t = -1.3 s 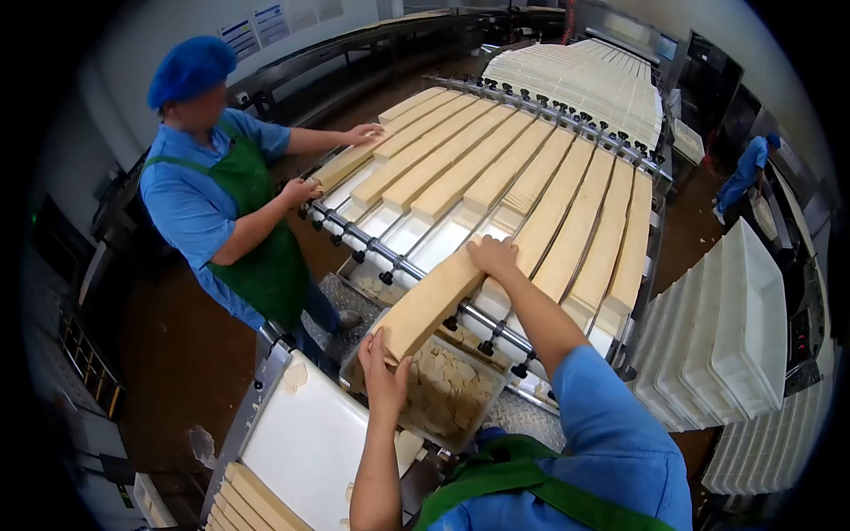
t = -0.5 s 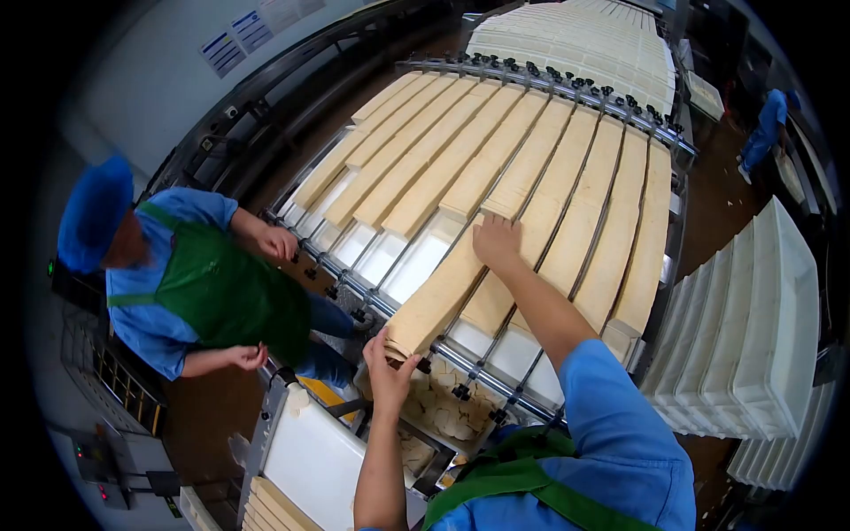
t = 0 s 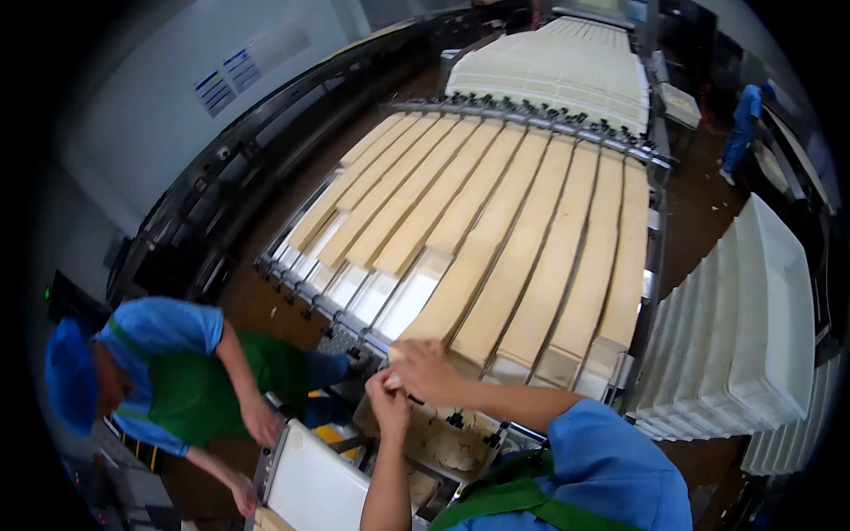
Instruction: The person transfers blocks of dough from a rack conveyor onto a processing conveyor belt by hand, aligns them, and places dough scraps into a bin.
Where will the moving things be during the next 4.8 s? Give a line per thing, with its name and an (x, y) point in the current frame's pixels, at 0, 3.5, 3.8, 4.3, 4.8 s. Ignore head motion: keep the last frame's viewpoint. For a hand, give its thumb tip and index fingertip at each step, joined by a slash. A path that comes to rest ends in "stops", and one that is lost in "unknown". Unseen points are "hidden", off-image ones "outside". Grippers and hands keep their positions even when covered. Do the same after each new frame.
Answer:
long dough block: (445, 303) hidden (475, 252) (483, 247) (483, 247)

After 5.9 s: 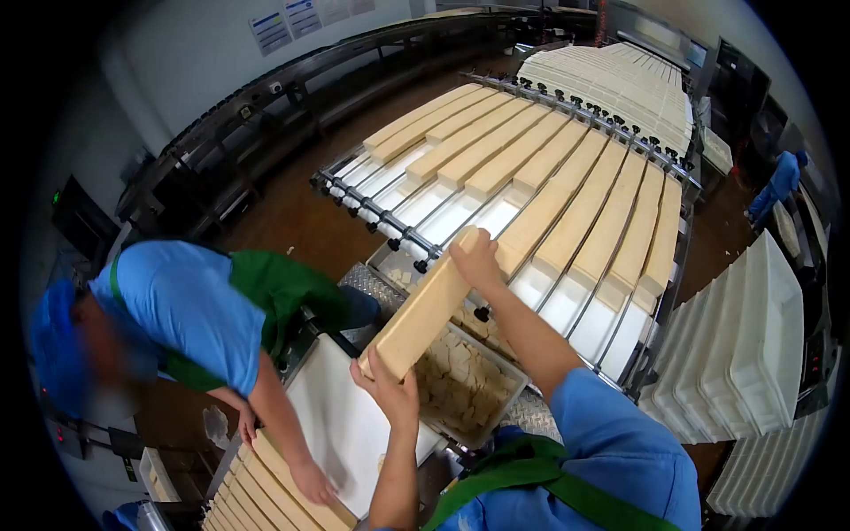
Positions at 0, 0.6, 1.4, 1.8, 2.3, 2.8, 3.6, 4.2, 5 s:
long dough block: (425, 305) (473, 225) (495, 202) (482, 213) (485, 217) (478, 226) stops
long dough block: (268, 489) (268, 489) (268, 489) (268, 489) (268, 489) (304, 467) (320, 457) (423, 373) (626, 355)
dough scrap: hidden hidden (435, 255) (434, 336) hidden hidden hidden hidden hidden
left hand: (405, 369)/(369, 348) (428, 285)/(409, 256) (439, 268)/(427, 242) (434, 347)/(422, 321) (362, 475)/(346, 469) (349, 510)/(324, 523) (355, 499)/(329, 509) (412, 438)/(379, 424) (593, 425)/(617, 413)
right hand: (451, 246)/(480, 231) (494, 199)/(507, 201) (446, 259)/(442, 242) (446, 263)/(441, 252) (449, 271)/(443, 264) (357, 406)/(349, 401) (269, 442)/(264, 416) (427, 331)/(456, 302) (644, 292)/(648, 292)

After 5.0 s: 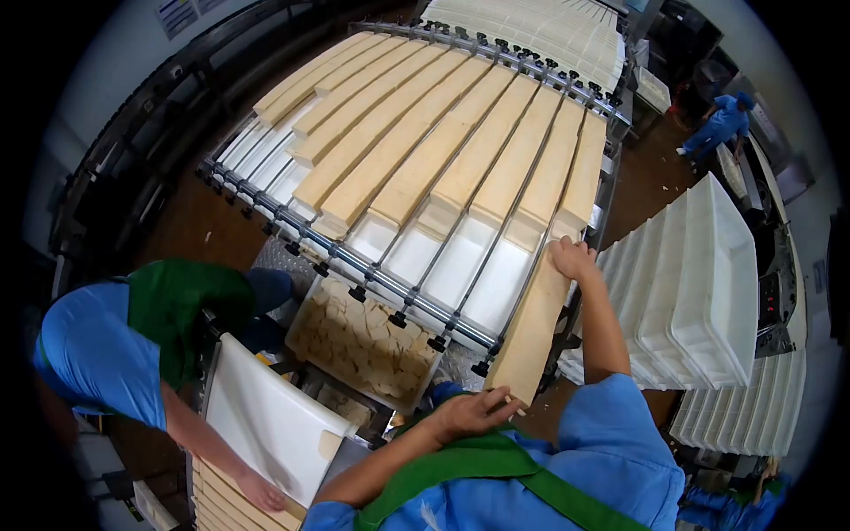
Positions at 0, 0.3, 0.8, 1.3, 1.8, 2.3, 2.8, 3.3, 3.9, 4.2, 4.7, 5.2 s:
long dough block: (534, 325) (537, 312) (547, 286) (543, 272) (560, 240) stops
white plastic bin of dough scraps: (365, 342) (365, 342) (365, 342) (365, 342) (341, 345) (356, 342) (356, 342) (356, 342) (356, 342) (366, 345) (354, 339) (356, 340)
left hand: (496, 412)/(519, 403) (503, 399)/(524, 385) (511, 358)/(509, 358) (364, 392)/(355, 373) (247, 411)/(230, 400) (245, 407)/(231, 395) (245, 406)/(228, 402) (248, 404)/(229, 399) (250, 387)/(232, 384) (247, 381)/(233, 378) (251, 377)/(238, 376) (344, 406)/(342, 399)
right hand: (555, 247)/(563, 245) (563, 237)/(566, 229) (541, 295)/(545, 270) (509, 342)/(500, 338) (358, 368)/(353, 355) (327, 323)/(319, 318) (378, 365)/(370, 351) (330, 349)/(326, 343) (374, 369)/(368, 353) (429, 389)/(430, 393) (425, 386)/(427, 389) (434, 386)/(438, 381)

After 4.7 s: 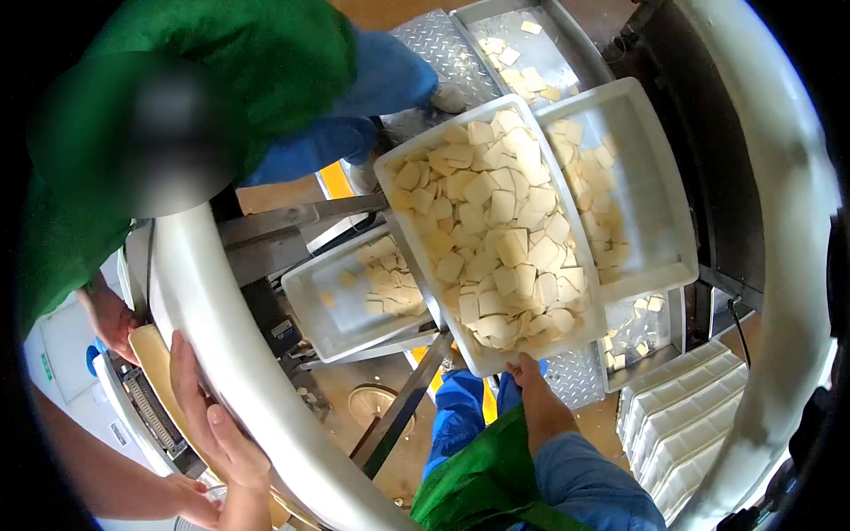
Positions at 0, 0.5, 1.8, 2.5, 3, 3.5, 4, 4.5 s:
long dough block: hidden hidden (168, 464) (198, 528) hidden hidden hidden hidden
white plastic bin of dough scraps: (489, 232) (516, 299) stops
left hand: (208, 409)/(186, 342) outside (267, 503)/(234, 483) (266, 522)/(213, 492) unknown
right hand: (520, 350)/(519, 350) (536, 376)/(543, 368) (136, 391)/(119, 351) (171, 410)/(167, 380) unknown

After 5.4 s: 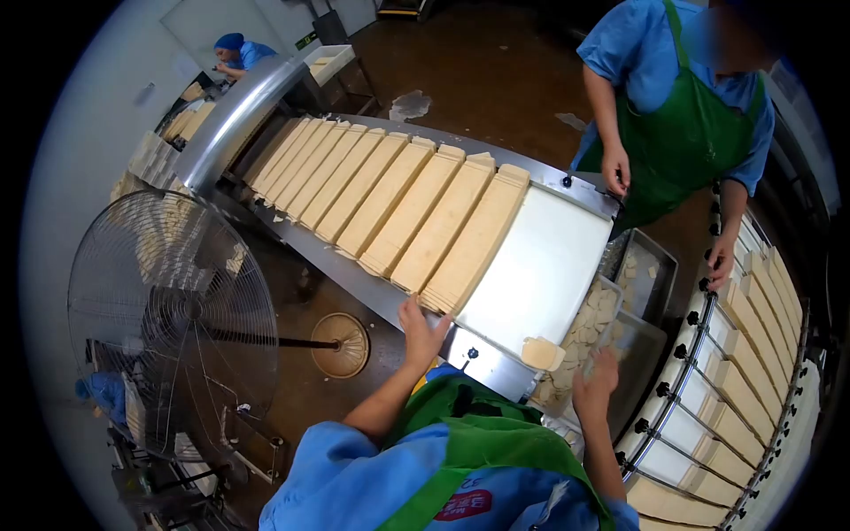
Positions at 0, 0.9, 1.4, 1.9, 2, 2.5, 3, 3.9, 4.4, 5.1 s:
long dough block: (475, 239) (497, 278) (593, 326) (645, 456) (650, 455) (662, 459) (678, 469) stops
long dough block: (414, 210) (414, 210) (414, 210) (414, 210) (414, 210) (414, 210) (414, 210) (465, 229) (471, 239) (505, 265)
left hand: (444, 317)/(417, 296) (469, 317)/(447, 282) (536, 340)/(548, 303) (619, 459)/(656, 441) (625, 460)/(658, 444) (648, 457)/(673, 455) (638, 415)/(664, 394) (438, 303)/(407, 274) (450, 304)/(417, 274) (466, 311)/(444, 275)
right hand: (581, 371)/(598, 351) (522, 201)/(515, 211) (653, 326)/(676, 344) (683, 467)/(679, 473) (692, 466)/(686, 473) (689, 463)/(699, 468) (656, 452)/(682, 446) (564, 309)/(583, 292) (491, 182)/(511, 167) (537, 213)/(565, 208)

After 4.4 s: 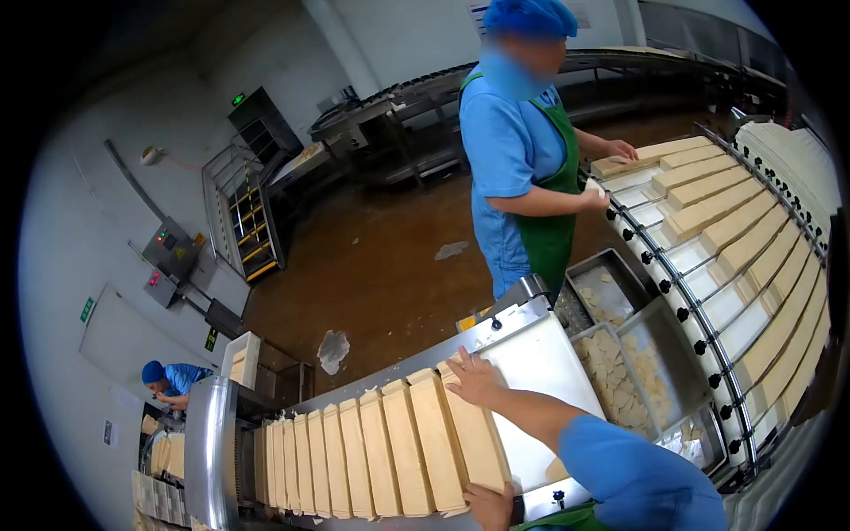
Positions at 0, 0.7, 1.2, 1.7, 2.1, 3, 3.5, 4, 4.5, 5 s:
long dough block: (475, 431) (516, 424) (596, 393) (724, 350) (739, 333) (761, 310) stops
long dough block: (406, 449) (406, 449) (406, 449) (406, 449) (406, 449) (406, 449) (406, 449) (457, 437) (460, 429) (506, 418)
left hand: (507, 484)/(464, 489) (523, 477)/(483, 472) (582, 446)/(551, 430) (712, 383)/(708, 341) (733, 369)/(728, 336) (717, 363)/(705, 346) (643, 407)/(654, 405) (491, 496)/(449, 501) (493, 486)/(454, 485) (515, 481)/(478, 470)
right hand: (449, 387)/(451, 361) (500, 373)/(513, 346) (621, 344)/(644, 323) (756, 306)/(761, 313) (767, 290)/(770, 298) (731, 334)/(734, 316) (646, 425)/(638, 414) (568, 430)/(564, 415) (447, 397)/(448, 370) (487, 376)/(506, 346)

